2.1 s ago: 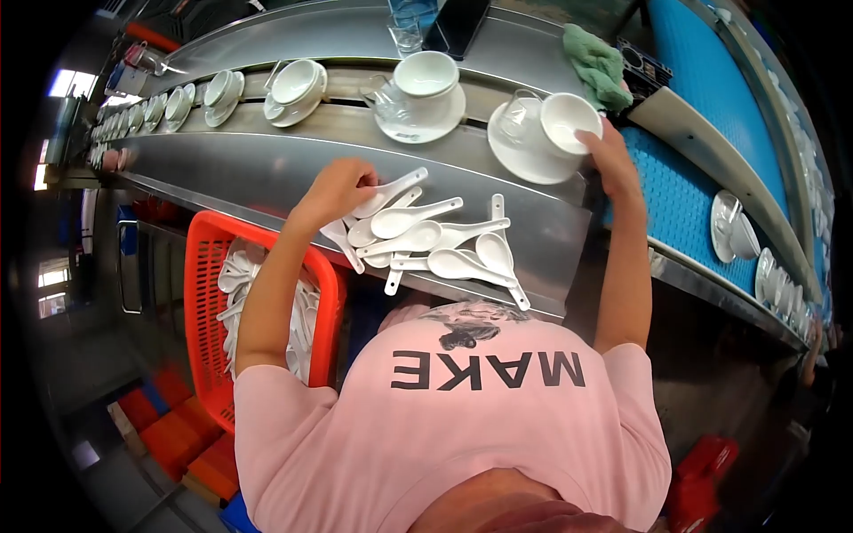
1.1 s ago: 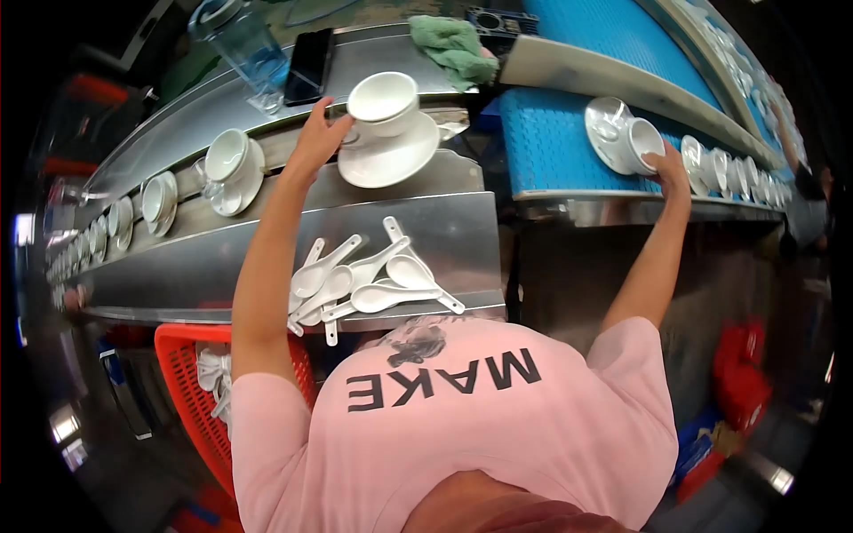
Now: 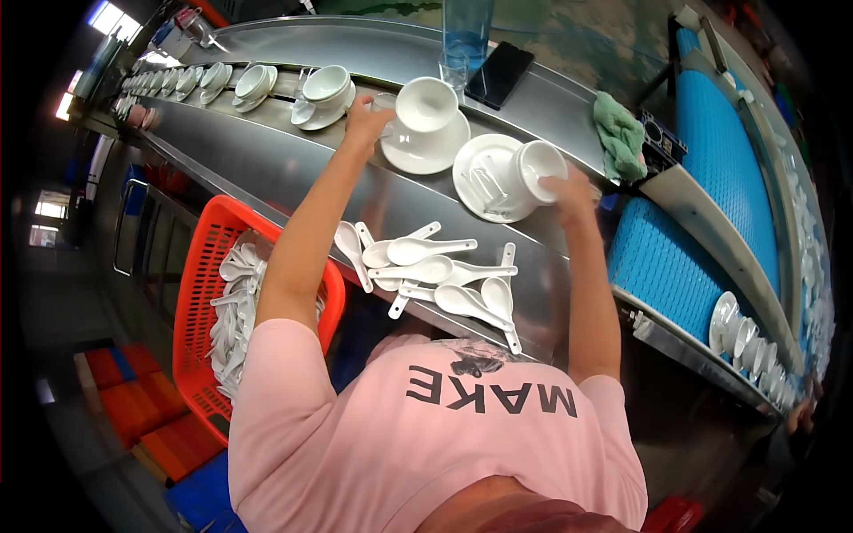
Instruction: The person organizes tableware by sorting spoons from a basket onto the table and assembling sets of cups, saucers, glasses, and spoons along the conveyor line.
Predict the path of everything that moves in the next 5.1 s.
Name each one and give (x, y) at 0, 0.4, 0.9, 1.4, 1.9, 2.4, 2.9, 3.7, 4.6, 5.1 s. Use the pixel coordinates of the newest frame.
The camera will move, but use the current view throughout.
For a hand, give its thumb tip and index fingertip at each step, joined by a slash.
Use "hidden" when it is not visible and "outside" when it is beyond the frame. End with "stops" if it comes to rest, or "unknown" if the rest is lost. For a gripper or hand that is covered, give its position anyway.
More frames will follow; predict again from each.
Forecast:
white cup and saucer set with glass: (424, 124) (405, 123) (299, 129) (299, 129) (299, 129) (299, 129) (299, 129) (299, 129) hidden hidden
white cup and saucer set with glass: (507, 176) (495, 173) (414, 166) stops
white cup and saucer set with glass: (726, 325) (726, 325) (726, 325) (693, 301) (598, 246) (453, 142) stops
white cup and saucer set with glass: hidden hidden hidden hidden (713, 325) (713, 325) (708, 308) (575, 201) (457, 139) (457, 139)
white cup and saucer set with glass: hidden hidden hidden hidden hidden hidden hidden (722, 327) (710, 311) (685, 286)
white ceramic spoon: (426, 249) (426, 249) (426, 249) (426, 249) (426, 249) (357, 187) hidden hidden hidden hidden
white ceramic spoon: (396, 247) (396, 247) (396, 247) (382, 212) hidden hidden hidden hidden hidden hidden
white ceramic spoon: (416, 270) (416, 270) (416, 270) (416, 270) (416, 270) (416, 270) (416, 270) (372, 155) hidden hidden
white ceramic spoon: hidden hidden hidden (411, 277) (411, 277) (411, 277) (411, 277) (411, 277) (401, 226) (416, 186)
small clear glass: (388, 117) (377, 136) (289, 133) (289, 133) (289, 133) hidden hidden hidden hidden hidden
left hand: (394, 112)/(371, 98) (403, 97)/(392, 80) (376, 168)/(374, 156) (359, 211)/(363, 203) (336, 150)/(333, 143) (332, 185)/(331, 183) (380, 216)/(379, 203) (350, 149)/(344, 151) (374, 204)/(387, 196) (404, 181)/(397, 181)
right hand: (543, 179)/(546, 158) (544, 173)/(545, 157) (732, 286)/(742, 291) (712, 316)/(719, 309) (644, 239)/(651, 220) (587, 166)/(582, 158) (723, 319)/(726, 324) (615, 211)/(617, 191) (724, 313)/(721, 324) (697, 301)/(705, 293)

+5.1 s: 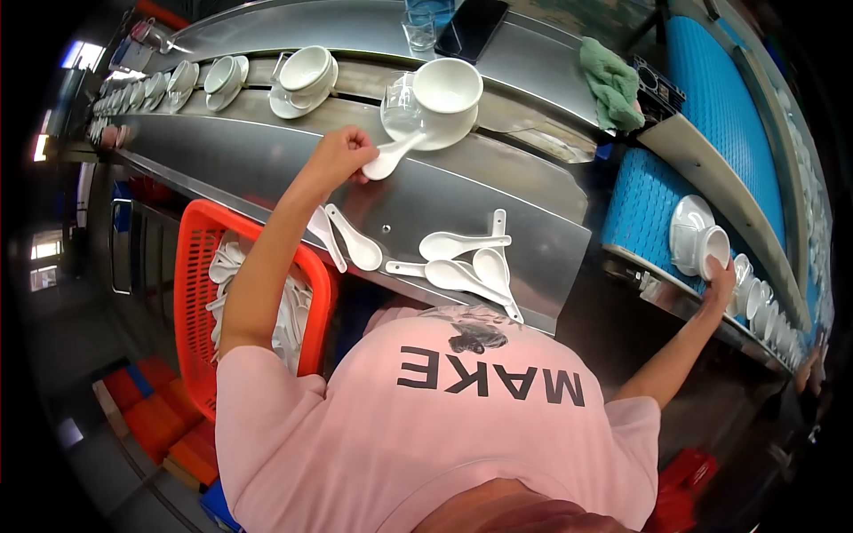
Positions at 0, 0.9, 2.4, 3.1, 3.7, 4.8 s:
white cup and saucer set with glass: (698, 240) (371, 85) stops
white cup and saucer set with glass: hidden (736, 278) (568, 147) (492, 119) stops
white cup and saucer set with glass: hidden hidden (746, 291) (728, 280) (604, 200) (593, 163)
white cup and saucer set with glass: hidden hidden hidden hidden (749, 317) (726, 287)
white ceramic spoon: (325, 236) (325, 236) (331, 229) (422, 183) (448, 150) hidden
white ceramic spoon: (457, 244) (457, 244) (457, 244) (457, 244) (461, 245) (434, 205)
left hand: (376, 152)/(370, 153) (359, 247)/(369, 232) (314, 210)/(323, 200) (400, 182)/(399, 178) (444, 227)/(446, 207) (404, 195)/(408, 186)
right hand: (712, 257)/(719, 247) (572, 122)/(571, 113) (569, 125)/(567, 115) (733, 298)/(738, 289) (625, 178)/(621, 152) (732, 299)/(739, 300)

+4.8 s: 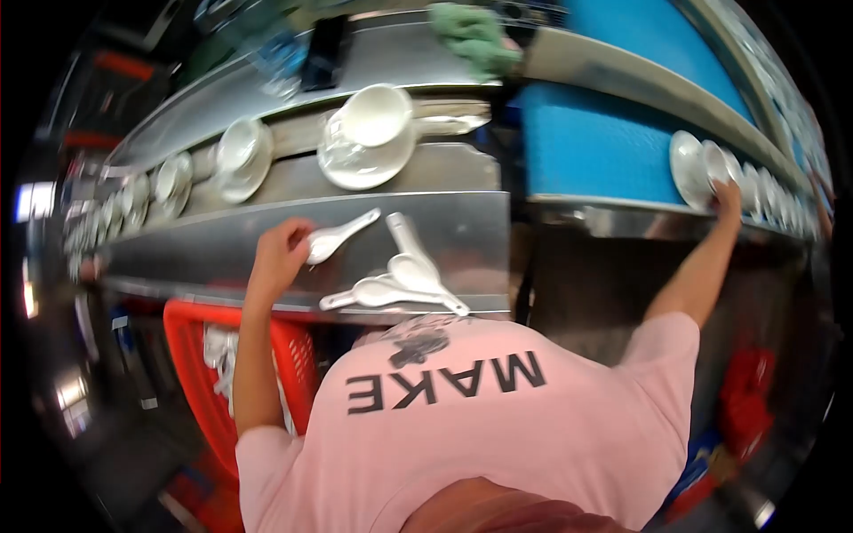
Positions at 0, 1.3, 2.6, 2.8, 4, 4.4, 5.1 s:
white cup and saucer set with glass: (698, 171) (287, 140) stops
white cup and saucer set with glass: hidden (717, 180) (442, 133) (461, 130) (399, 129) stops
white cup and saucer set with glass: hidden hidden (712, 179) (712, 179) (522, 142) (502, 137) (406, 128)
white cup and saucer set with glass: hidden hidden hidden hidden (712, 187) (712, 187) (693, 179)
white ceramic spoon: (389, 293) (411, 255) hidden hidden hidden hidden hidden
white ceramic spoon: (421, 280) (421, 280) (421, 280) (421, 280) (421, 280) (447, 267) (428, 214)
white ceramic spoon: (405, 240) (405, 240) (421, 238) (419, 229) hidden hidden hidden
left hand: (304, 241)/(307, 230) (390, 240)/(390, 234) (413, 230)/(397, 225) (412, 219)/(408, 213) (410, 267)/(409, 241) (423, 273)/(427, 258) (408, 216)/(404, 214)
right hand: (712, 180)/(722, 178) (708, 153)/(715, 146) (478, 120)/(465, 101) (496, 119)/(488, 104) (559, 133)/(548, 111) (522, 118)/(515, 104) (704, 191)/(709, 183)

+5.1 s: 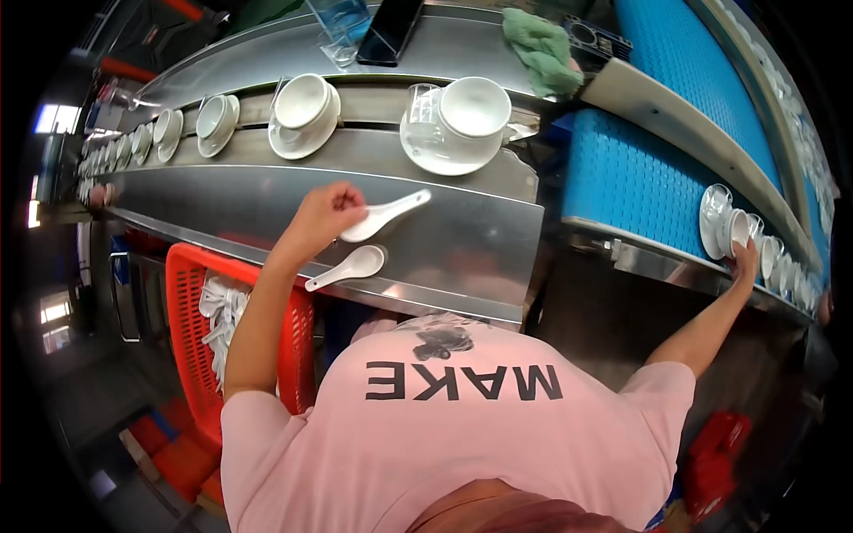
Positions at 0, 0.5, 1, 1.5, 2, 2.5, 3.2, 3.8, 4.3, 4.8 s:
white cup and saucer set with glass: (724, 223) (585, 156) (472, 135) (234, 126) stops
white cup and saucer set with glass: hidden (751, 249) (751, 249) (738, 240) (644, 185) (510, 151) (374, 154) stops
white cup and saucer set with glass: hidden hidden hidden hidden (759, 266) (759, 266) (759, 266) (747, 245) (697, 226) (528, 181)
white ceramic spoon: (352, 266) (352, 266) (351, 272) (385, 246) (417, 153) (402, 140) hidden hidden hidden hidden
small clear glass: hidden hidden (444, 131) (403, 105) (403, 105) (343, 92) (277, 141) (277, 141) (277, 141) hidden
left hand: (362, 213)/(359, 210) (366, 220)/(367, 203) (352, 253)/(354, 243) (368, 229)/(366, 228) (405, 167)/(401, 157) (343, 98)/(319, 72) (261, 150)/(244, 137) (227, 288)/(212, 279) (231, 280)/(220, 270) (197, 301)/(187, 297)
right hand: (734, 239)/(740, 231) (629, 161)/(633, 137) (537, 112)/(531, 98) (750, 256)/(754, 256) (682, 201)/(687, 185) (564, 143)/(559, 115) (560, 115)/(562, 98) (752, 247)/(754, 250) (715, 239)/(723, 222) (545, 133)/(538, 102)

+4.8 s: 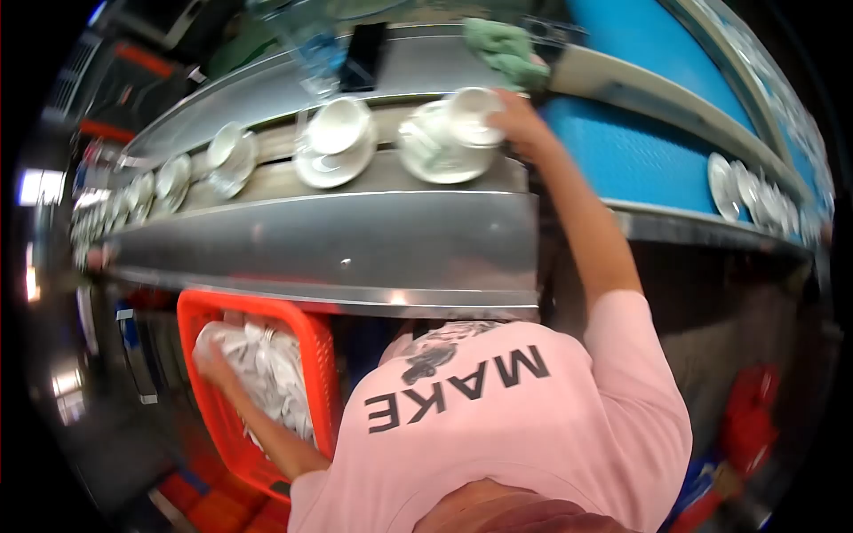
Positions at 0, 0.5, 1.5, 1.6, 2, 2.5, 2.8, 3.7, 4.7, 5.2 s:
white cup and saucer set with glass: (453, 136) (193, 175) (193, 175) (193, 175) (193, 175) (193, 175) (193, 175) (193, 175) (193, 175) hidden
white cup and saucer set with glass: hidden hidden (524, 146) (470, 142) (403, 140) (219, 156) stops
white cup and saucer set with glass: hidden hidden hidden hidden (721, 186) (721, 186) (720, 182) (628, 144) (403, 142) (308, 138)
white ceramic spoon: hidden hidden (310, 223) (310, 223) (299, 216) (280, 168) hidden hidden hidden hidden
white ceramic spoon: hidden hidden (271, 271) (271, 271) (271, 271) (271, 271) (280, 248) (303, 196) hidden hidden
white ceramic spoon: hidden hidden (323, 270) (323, 270) (323, 270) (323, 270) (323, 270) (323, 270) (323, 270) (294, 273)
left hand: (210, 342)/(200, 340) (258, 229)/(256, 209) (233, 183)/(230, 187) (247, 186)/(238, 183) (300, 222)/(292, 201) (282, 199)/(271, 174) (343, 259)/(343, 246) (283, 203)/(281, 205) (370, 153)/(341, 137) (288, 268)/(287, 258)
right hand: (487, 122)/(476, 99) (682, 125)/(687, 115) (618, 139)/(617, 119) (567, 127)/(560, 105) (475, 107)/(471, 96) (695, 157)/(699, 149) (748, 186)/(758, 202) (663, 161)/(663, 148) (454, 99)/(457, 106) (723, 190)/(725, 191)

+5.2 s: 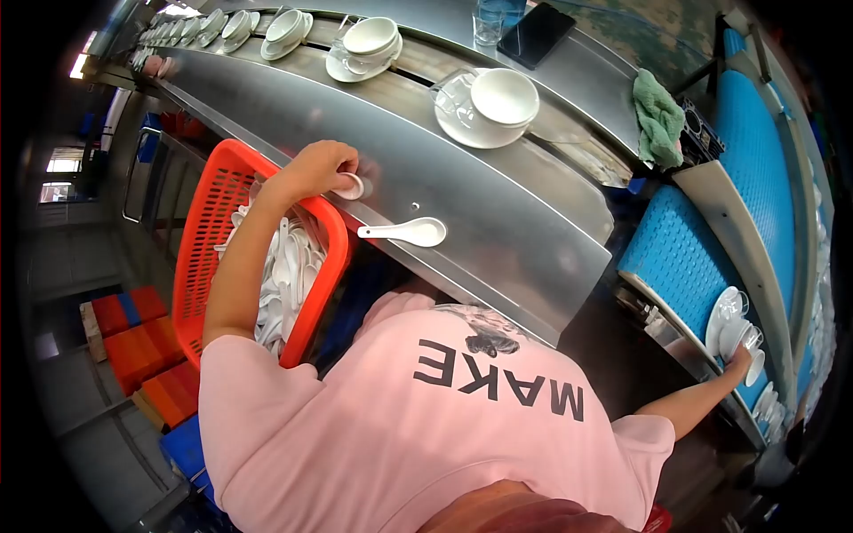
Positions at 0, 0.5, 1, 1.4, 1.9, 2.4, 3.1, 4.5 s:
white cup and saucer set with glass: (730, 326) (678, 248) (518, 126) (487, 96) stops
white cup and saucer set with glass: (755, 364) (755, 364) (755, 364) (739, 339) (708, 291) (513, 158) (448, 119) (448, 119)
white ceramic spoon: (345, 185) (405, 106) hidden hidden hidden hidden hidden hidden
white ceramic spoon: (408, 232) (408, 232) (419, 232) (419, 204) hidden hidden hidden hidden
bunch of white ceramic spoons: hidden hidden hidden hidden hidden hidden (291, 242) (436, 181)
left hand: (346, 179)/(349, 168) (395, 103)/(391, 105) (429, 228)/(430, 219) (423, 183)/(435, 175) (441, 134)/(440, 132) (282, 230)/(274, 209) (304, 261)/(273, 218) (437, 207)/(463, 188)
right hand: (738, 342)/(738, 344) (700, 272)/(708, 256) (580, 130)/(584, 110) (754, 332)/(761, 333) (720, 310)/(730, 297) (594, 148)/(594, 128) (582, 315)/(579, 311) (692, 286)/(696, 277)

